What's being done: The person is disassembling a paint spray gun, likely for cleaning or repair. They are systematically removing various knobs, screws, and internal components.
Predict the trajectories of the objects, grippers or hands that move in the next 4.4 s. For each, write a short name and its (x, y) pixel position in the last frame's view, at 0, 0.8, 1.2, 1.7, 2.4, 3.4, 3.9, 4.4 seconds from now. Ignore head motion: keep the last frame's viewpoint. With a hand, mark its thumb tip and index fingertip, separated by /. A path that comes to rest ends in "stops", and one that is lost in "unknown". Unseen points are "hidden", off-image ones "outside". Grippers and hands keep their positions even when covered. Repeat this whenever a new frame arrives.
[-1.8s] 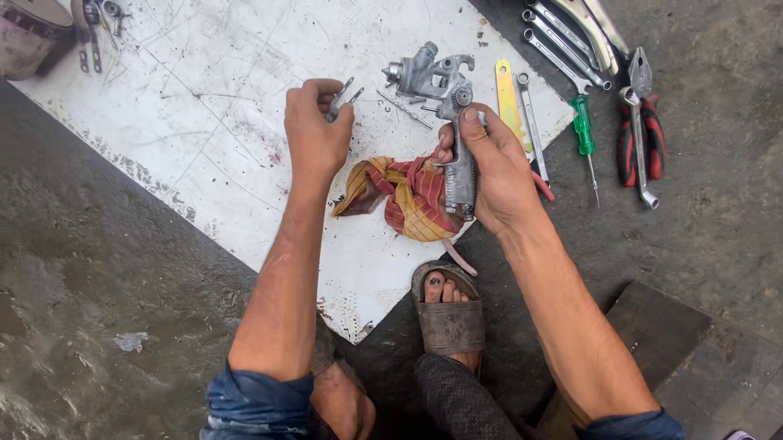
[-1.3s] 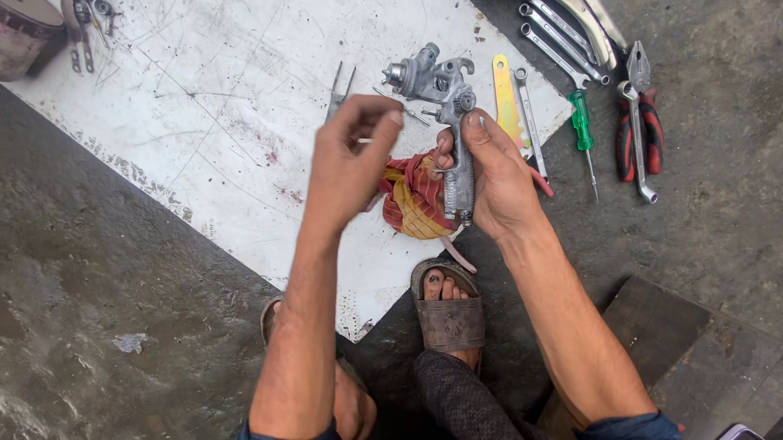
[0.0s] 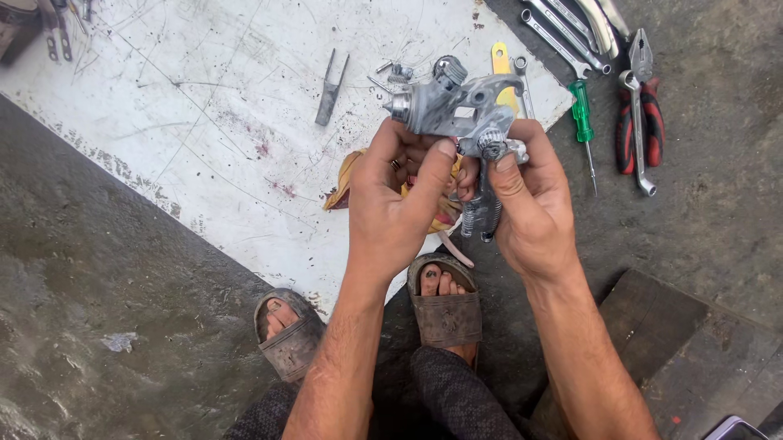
grey metal spray gun body: (475, 128) (482, 128) (482, 128) (461, 147) (439, 142) (299, 147) (331, 154) (363, 149)
green-handled screwdriver: (584, 125) (584, 125) (584, 125) (584, 125) (584, 125) (584, 125) (584, 125) (626, 111)
small ribbed metal knob: (493, 145) (509, 140) (508, 136) (483, 156) (470, 138) (311, 137) (350, 147) (386, 147)
left hand: (444, 148)/(439, 147) (454, 158)/(442, 136) (433, 148)/(438, 163) (430, 154)/(419, 98) (442, 164)/(411, 134) (296, 135)/(344, 141) (334, 135)/(375, 155) (370, 137)/(404, 158)
right hand: (503, 155)/(486, 138) (520, 151)/(496, 137) (512, 149)/(484, 135) (498, 172)/(474, 150) (459, 157)/(478, 127) (498, 151)/(491, 142) (528, 136)/(530, 127) (616, 138)/(619, 128)

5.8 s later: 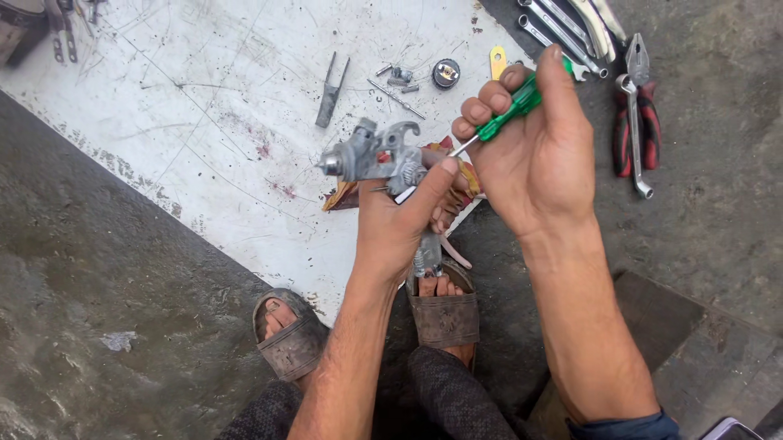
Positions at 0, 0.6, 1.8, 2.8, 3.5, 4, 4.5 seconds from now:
grey metal spray gun body: (394, 171) (357, 189) (306, 168) (329, 175) (339, 181) (386, 155) (404, 157)
green-handled screwdriver: (508, 112) (620, 84) (550, 144) (497, 134) (504, 138) (625, 149) (456, 173)
small ribbed metal knob: (412, 171) (389, 189) (306, 158) (346, 174) (352, 172) (408, 155) hidden
left hand: (453, 161)/(456, 179) (422, 165)/(432, 183) (345, 133)/(340, 135) (382, 138)/(381, 131) (390, 145)/(380, 158) (395, 152)/(427, 138) (410, 165)/(440, 134)
right hand: (556, 51)/(515, 88) (699, 27)/(618, 59) (619, 97)/(537, 98) (577, 100)/(513, 92) (566, 110)/(512, 111) (696, 116)/(610, 133) (427, 173)/(434, 163)

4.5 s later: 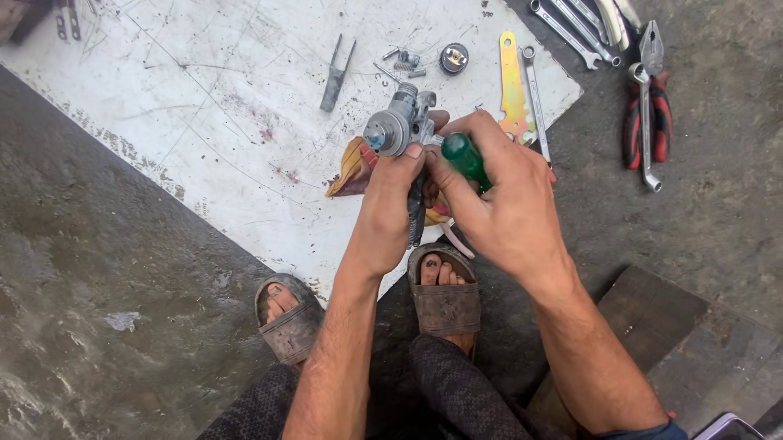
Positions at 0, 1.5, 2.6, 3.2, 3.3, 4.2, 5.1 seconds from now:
grey metal spray gun body: (409, 141) (393, 138) (352, 125) (352, 124) (353, 123) (356, 128) (367, 124)
green-handled screwdriver: (462, 156) (567, 126) (508, 113) (510, 111) (509, 111) (505, 116) (515, 121)
small ribbed metal knob: hidden (413, 135) (375, 122) hidden hidden hidden (387, 125)
left hand: (415, 148)/(447, 118) (400, 136)/(423, 130) (362, 121)/(381, 116) (367, 115)/(384, 122) (368, 114)/(382, 120) (377, 122)/(379, 118) (368, 119)/(391, 106)
right hand: (432, 156)/(439, 147) (670, 58)/(617, 102) (565, 81)/(545, 90) (577, 72)/(539, 94) (579, 82)/(535, 90) (547, 114)/(542, 92) (604, 100)/(564, 99)

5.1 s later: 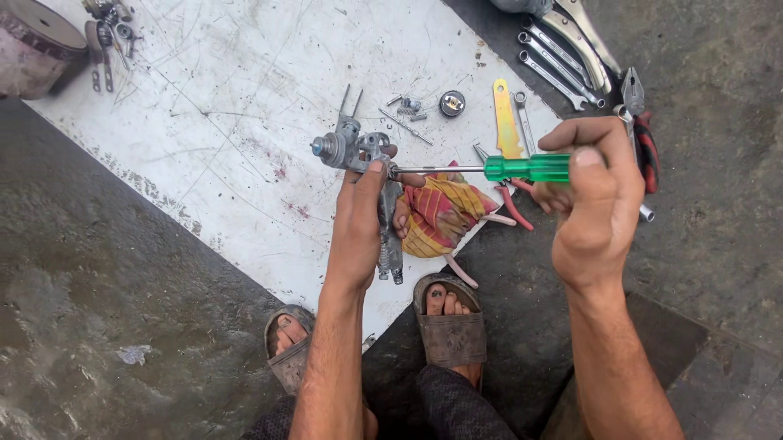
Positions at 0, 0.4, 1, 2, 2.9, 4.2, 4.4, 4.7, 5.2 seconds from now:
grey metal spray gun body: (374, 169) (375, 164) (388, 159) (396, 140) (370, 146) (379, 158) (382, 161) stops
green-handled screwdriver: (508, 169) (504, 170) (535, 148) (463, 194) (444, 135) (443, 147) (457, 161) (463, 192) (475, 185)
small ribbed metal knob: (393, 170) (394, 171) (412, 169) hidden hidden hidden (441, 136) stops
left hand: (376, 165)/(396, 152) (378, 163)/(399, 152) (400, 160)/(418, 149) (406, 142)/(420, 153) (378, 144)/(387, 141) (362, 142)/(401, 134) (364, 144)/(406, 137) (361, 149)/(404, 136) (348, 144)/(410, 129)
right hand: (584, 154)/(550, 150) (576, 150)/(557, 148) (499, 145)/(507, 158) (427, 169)/(434, 150) (426, 138)/(429, 128) (421, 135)/(433, 120) (452, 169)/(462, 157) (457, 193)/(463, 177) (501, 152)/(523, 126)

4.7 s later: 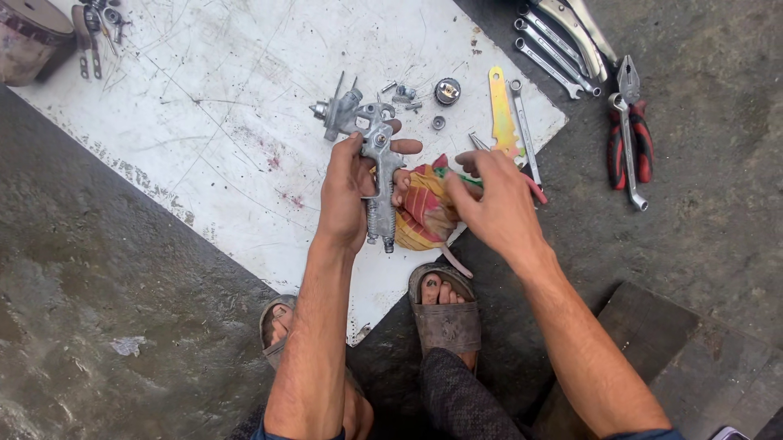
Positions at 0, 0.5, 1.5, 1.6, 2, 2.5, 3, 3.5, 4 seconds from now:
grey metal spray gun body: (376, 147) (380, 148) (387, 146) (391, 150) (398, 147) (402, 147) (394, 130) (393, 134) (378, 135)
flat gold spanner: (502, 112) (502, 112) (492, 105) (491, 105) (574, 107) (539, 122) (447, 203) (432, 195) (435, 193)
left hand: (355, 135)/(400, 124) (342, 129)/(406, 116) (340, 132)/(410, 113) (341, 133)/(412, 113) (342, 132)/(424, 123) (355, 132)/(427, 127) (429, 147)/(381, 130) (425, 156)/(380, 134) (415, 144)/(369, 131)
right hand: (453, 182)/(459, 166) (497, 140)/(519, 114) (498, 126)/(507, 116) (499, 120)/(508, 114) (591, 106)/(588, 97) (538, 139)/(551, 136) (469, 235)/(453, 216) (459, 209)/(458, 221) (459, 201)/(462, 221)

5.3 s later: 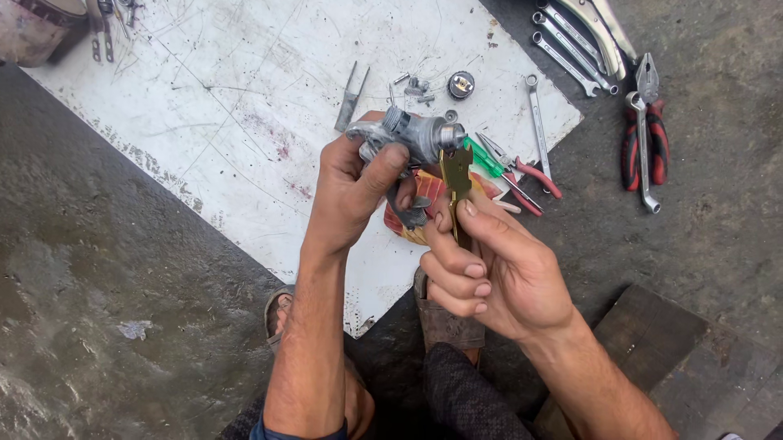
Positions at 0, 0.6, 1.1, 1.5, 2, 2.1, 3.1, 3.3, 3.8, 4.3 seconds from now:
grey metal spray gun body: (406, 149) (417, 151) (428, 152) (440, 129) (453, 126) (451, 122) (454, 154) (471, 166) (475, 201) (460, 239)
flat gold spanner: (458, 189) (479, 197) (487, 193) (503, 166) (518, 176) (517, 172) (488, 197) (505, 211) (517, 253) (504, 291)
left hand: (402, 148)/(409, 141) (443, 152)/(421, 192) (453, 155)/(434, 187) (407, 143)/(442, 157) (441, 153)/(439, 211) (439, 149)/(445, 209) (427, 173)/(453, 187) (431, 168)/(463, 176) (430, 200)/(492, 229) (428, 207)/(466, 206)
right hand: (462, 209)/(446, 231) (483, 206)/(465, 234) (495, 201)/(473, 230) (513, 173)/(493, 205) (530, 180)/(503, 214) (529, 177)/(501, 211) (528, 185)/(473, 269) (549, 200)/(489, 281) (567, 237)/(505, 330) (557, 266)/(509, 356)

